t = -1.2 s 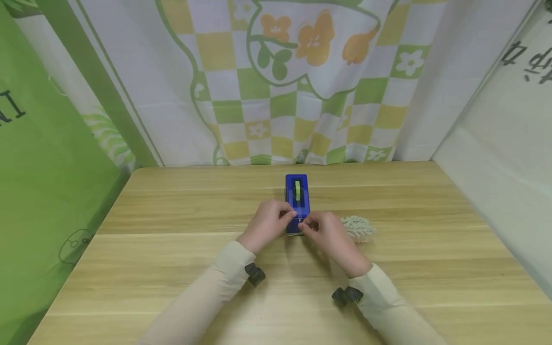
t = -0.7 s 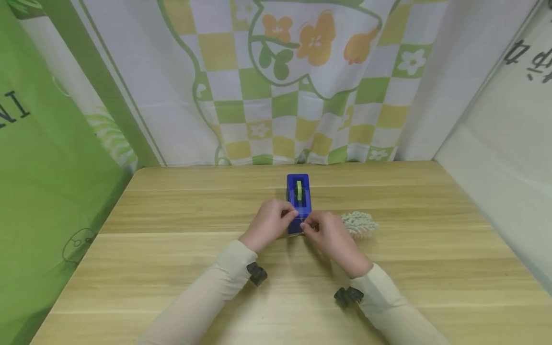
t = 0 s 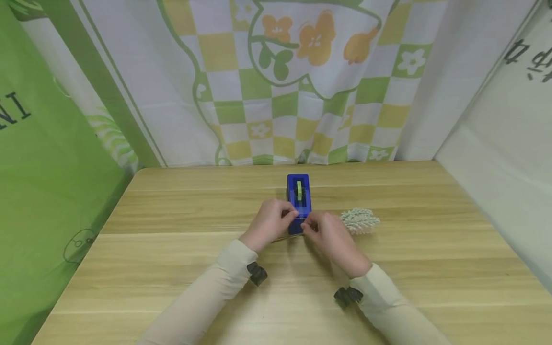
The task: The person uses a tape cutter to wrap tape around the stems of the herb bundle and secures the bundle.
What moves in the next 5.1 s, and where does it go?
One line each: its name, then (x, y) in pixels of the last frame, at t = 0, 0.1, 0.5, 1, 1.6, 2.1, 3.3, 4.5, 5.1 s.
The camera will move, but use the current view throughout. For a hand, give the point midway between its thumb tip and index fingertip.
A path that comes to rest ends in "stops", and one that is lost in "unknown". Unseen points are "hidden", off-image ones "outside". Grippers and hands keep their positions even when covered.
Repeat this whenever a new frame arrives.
herb bundle with pale green and pink sprigs: (356, 221) (356, 221) (356, 218) (355, 224) (361, 227) (366, 230) (369, 237) stops
left hand: (302, 214) (302, 214) (302, 215) (300, 213) (304, 233) stops

